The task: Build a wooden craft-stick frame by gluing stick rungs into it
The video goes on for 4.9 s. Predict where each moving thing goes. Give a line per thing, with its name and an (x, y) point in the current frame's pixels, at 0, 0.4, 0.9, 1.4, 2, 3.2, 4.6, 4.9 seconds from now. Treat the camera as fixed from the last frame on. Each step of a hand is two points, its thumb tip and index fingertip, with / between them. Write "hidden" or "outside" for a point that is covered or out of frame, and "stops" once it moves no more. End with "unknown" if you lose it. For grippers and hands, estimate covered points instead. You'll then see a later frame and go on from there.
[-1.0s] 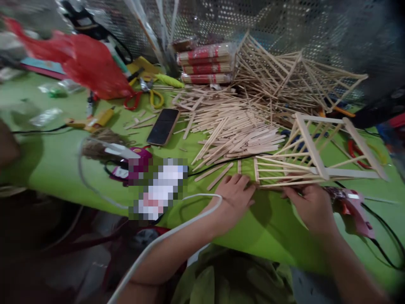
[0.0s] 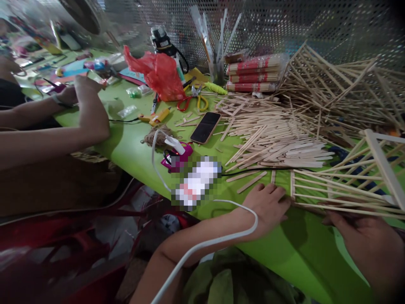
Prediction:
wooden craft-stick frame with rungs: (370, 179) (369, 178) (382, 181) (377, 182) (378, 182) (365, 183) (374, 184) (375, 184)
left hand: (286, 217)/(287, 202) (286, 217)/(288, 201) (285, 217)/(286, 203) (283, 214)/(287, 203) (281, 214)/(286, 202) (277, 210)/(286, 203) (279, 211)/(288, 202) (281, 211)/(289, 201)

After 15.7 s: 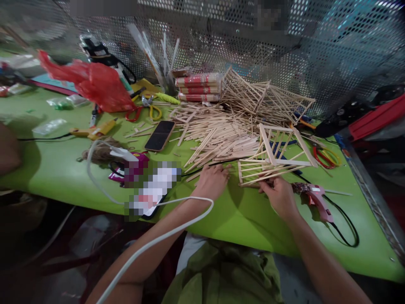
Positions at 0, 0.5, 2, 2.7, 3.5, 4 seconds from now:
left hand: (227, 174)/(229, 167) (224, 174)/(227, 169) (225, 175)/(229, 168) (223, 176)/(228, 171) (223, 175)/(226, 175) (221, 178)/(229, 173)

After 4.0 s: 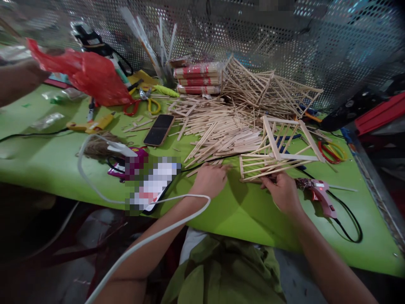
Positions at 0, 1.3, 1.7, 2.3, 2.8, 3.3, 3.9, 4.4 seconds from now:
wooden craft-stick frame with rungs: (280, 149) (280, 149) (280, 149) (276, 151) (275, 153) (276, 152) (302, 175) (307, 161)
left hand: (222, 173)/(230, 168) (227, 171)/(229, 168) (231, 173)/(232, 166) (235, 176)/(237, 172) (241, 158)/(245, 151) (267, 123)/(260, 135) (290, 146)/(278, 148) (298, 131)/(294, 135)
right hand: (261, 175)/(259, 176) (260, 174)/(259, 174) (260, 175)/(259, 174) (261, 175)/(260, 176) (306, 163)/(305, 159) (310, 132)/(302, 141) (358, 162)/(344, 172) (375, 151)/(359, 158)

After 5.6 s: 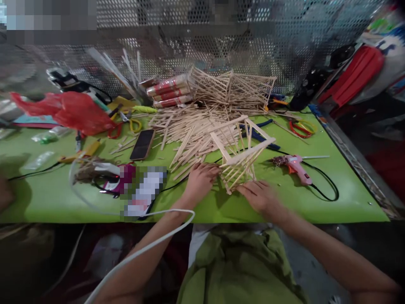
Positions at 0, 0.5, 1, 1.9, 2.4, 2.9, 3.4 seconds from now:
left hand: (212, 175)/(222, 173) (213, 181)/(217, 176) (235, 194)/(237, 184) (235, 186)/(237, 186) stops
right hand: (244, 190)/(237, 189) (262, 184)/(256, 184) (255, 181)/(250, 174) (251, 187)/(248, 183) stops

